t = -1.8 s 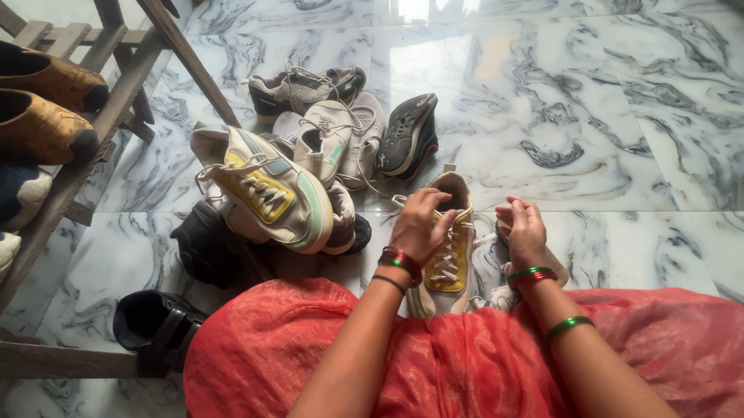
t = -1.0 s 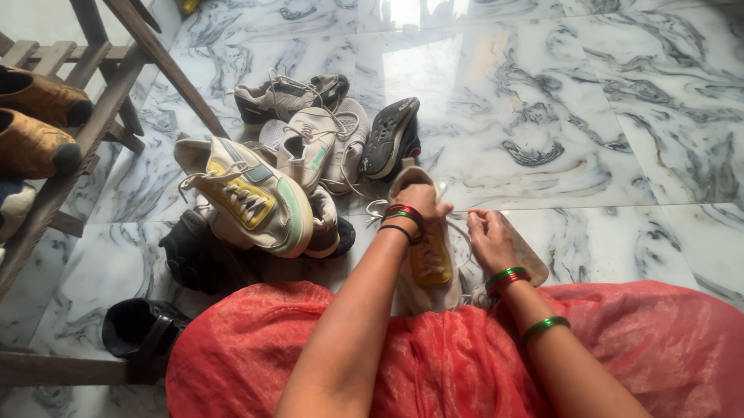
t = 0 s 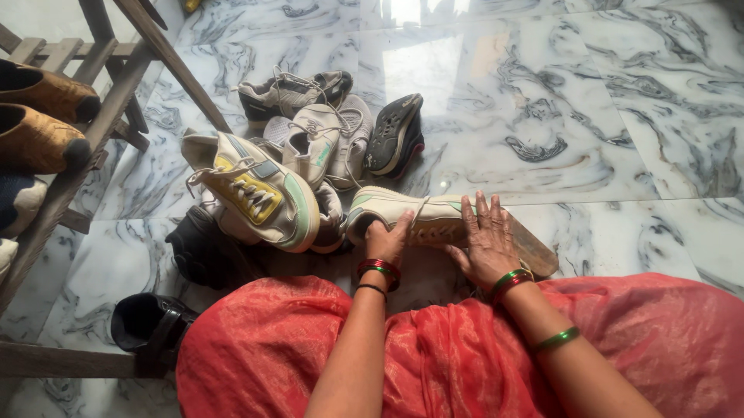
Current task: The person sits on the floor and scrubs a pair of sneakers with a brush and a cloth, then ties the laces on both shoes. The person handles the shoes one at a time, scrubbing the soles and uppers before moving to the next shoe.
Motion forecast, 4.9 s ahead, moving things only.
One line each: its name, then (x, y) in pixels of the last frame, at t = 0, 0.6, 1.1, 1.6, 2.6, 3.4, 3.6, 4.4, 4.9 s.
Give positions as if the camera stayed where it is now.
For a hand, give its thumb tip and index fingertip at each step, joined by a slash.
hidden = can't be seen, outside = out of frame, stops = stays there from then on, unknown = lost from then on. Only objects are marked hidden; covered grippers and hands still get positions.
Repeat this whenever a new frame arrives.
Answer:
wooden shoe brush: (527, 246) (527, 246) (527, 246) (527, 246) (544, 202) (440, 227) (470, 214) (440, 230) (469, 216)
left hand: (410, 212)/(393, 233) (412, 233)/(406, 248) (413, 234)/(415, 248) (416, 232)/(415, 250) (398, 221)/(422, 224) (382, 223)/(415, 219) (382, 223)/(406, 218) (380, 226)/(413, 221) (380, 226)/(406, 221)
right hand: (447, 248)/(466, 198) (442, 238)/(439, 203) (430, 230)/(439, 222) (446, 261)/(450, 260) (524, 208)/(560, 180) (440, 249)/(446, 213) (459, 233)/(473, 201) (437, 248)/(446, 219) (457, 236)/(475, 209)

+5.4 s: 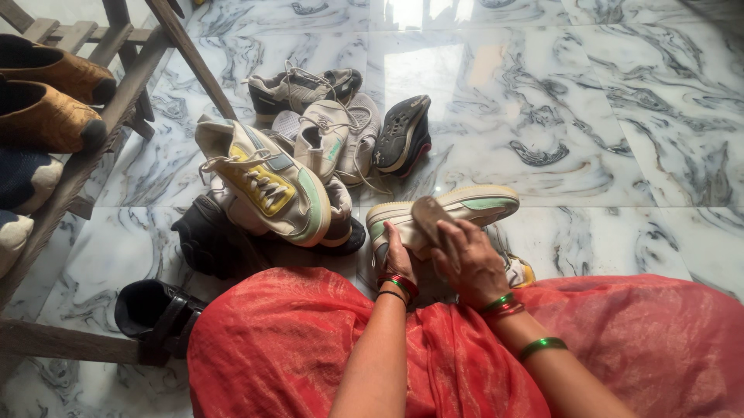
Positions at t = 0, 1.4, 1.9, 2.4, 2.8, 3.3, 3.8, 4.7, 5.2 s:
wooden shoe brush: (439, 229) (486, 217) (496, 216) (511, 214) (506, 218) (497, 218) (491, 216) (478, 213) (438, 235)
right hand: (436, 252)/(444, 221) (470, 236)/(497, 205) (479, 230)/(513, 204) (491, 222)/(532, 205) (488, 226)/(527, 208) (480, 229)/(515, 204) (474, 230)/(506, 204) (467, 232)/(484, 197) (441, 262)/(442, 224)

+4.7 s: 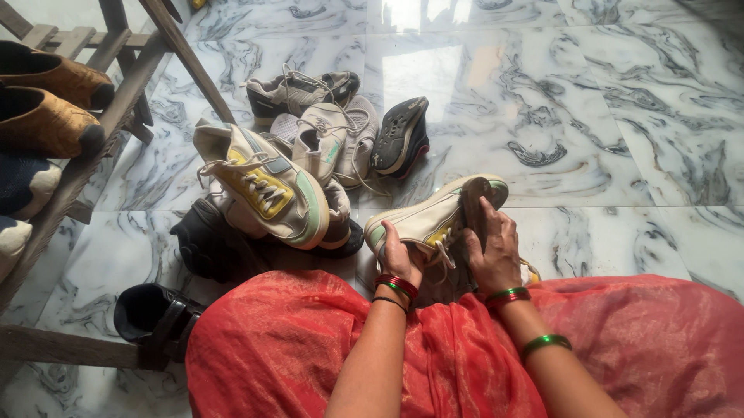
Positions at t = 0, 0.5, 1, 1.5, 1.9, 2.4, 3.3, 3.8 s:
wooden shoe brush: (477, 214) (436, 236) (440, 235) (489, 217) (449, 230) (445, 230) (432, 234) (441, 232)
left hand: (383, 219)/(418, 213) (382, 219)/(424, 215) (382, 220)/(419, 214) (382, 220)/(415, 214) (380, 220)/(413, 213) (380, 221)/(421, 217) (377, 226)/(414, 220) (382, 233)/(405, 232)
right hand: (466, 232)/(482, 197) (440, 263)/(440, 225) (442, 262)/(445, 223) (473, 233)/(495, 201) (448, 254)/(455, 218) (447, 253)/(448, 219) (434, 259)/(430, 229) (435, 253)/(438, 226)

